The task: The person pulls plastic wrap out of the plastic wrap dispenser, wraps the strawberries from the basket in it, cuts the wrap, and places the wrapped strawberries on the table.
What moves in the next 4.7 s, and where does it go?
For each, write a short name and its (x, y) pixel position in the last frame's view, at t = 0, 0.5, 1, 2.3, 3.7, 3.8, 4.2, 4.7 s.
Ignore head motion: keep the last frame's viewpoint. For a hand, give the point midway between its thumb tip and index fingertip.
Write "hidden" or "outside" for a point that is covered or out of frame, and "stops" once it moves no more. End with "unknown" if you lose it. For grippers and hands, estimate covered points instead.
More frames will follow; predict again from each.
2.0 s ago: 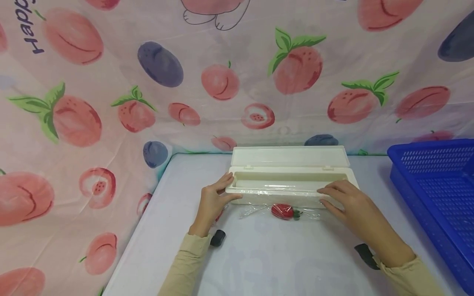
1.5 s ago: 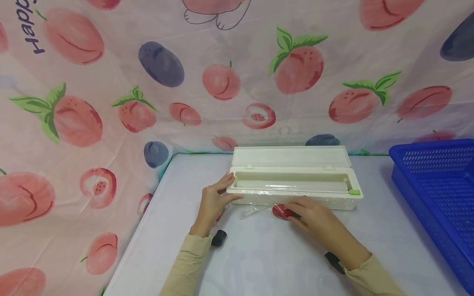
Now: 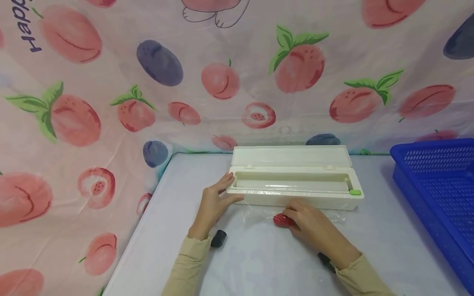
red strawberry in clear plastic wrap: (284, 220) (287, 223) (291, 228) (285, 233) stops
left hand: (239, 186) (240, 189) (241, 190) (286, 235) (284, 225) (285, 227) (286, 234) (288, 232)
right hand: (287, 219) (291, 223) (294, 229) (285, 232) stops

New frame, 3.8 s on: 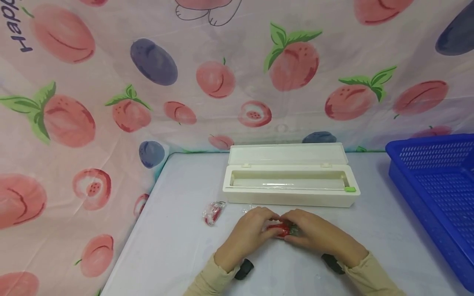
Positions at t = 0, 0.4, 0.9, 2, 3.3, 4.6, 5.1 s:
red strawberry in clear plastic wrap: (281, 230) (280, 230) (281, 230) (282, 231) (278, 214) (283, 198) (277, 193)
left hand: (282, 225) (283, 232) (285, 230) (280, 227) (277, 211) (282, 196) (276, 192)
right hand: (283, 231) (284, 232) (284, 228) (284, 232) (287, 196) (284, 192) (282, 191)

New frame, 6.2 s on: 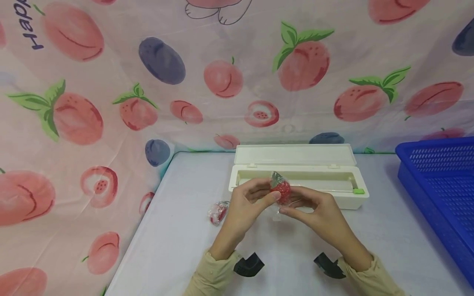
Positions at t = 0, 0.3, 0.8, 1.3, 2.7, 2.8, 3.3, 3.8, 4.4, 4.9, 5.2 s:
right hand: (282, 200) (280, 202) (284, 204) (288, 198) (289, 192) (288, 194) (291, 192) stops

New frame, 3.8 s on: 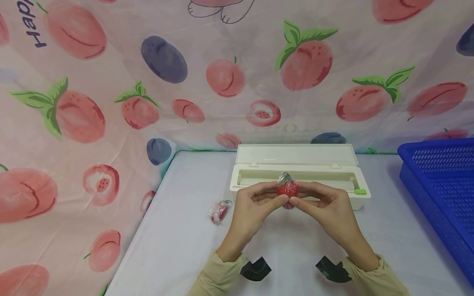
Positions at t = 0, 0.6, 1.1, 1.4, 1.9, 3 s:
red strawberry in clear plastic wrap: (287, 191) (288, 190) (286, 193) (277, 195) (252, 200) hidden
left hand: (286, 190) (287, 190) (286, 193) (276, 194) (251, 199) unknown
right hand: (292, 192) (292, 192) (291, 194) (294, 194) (308, 201) unknown

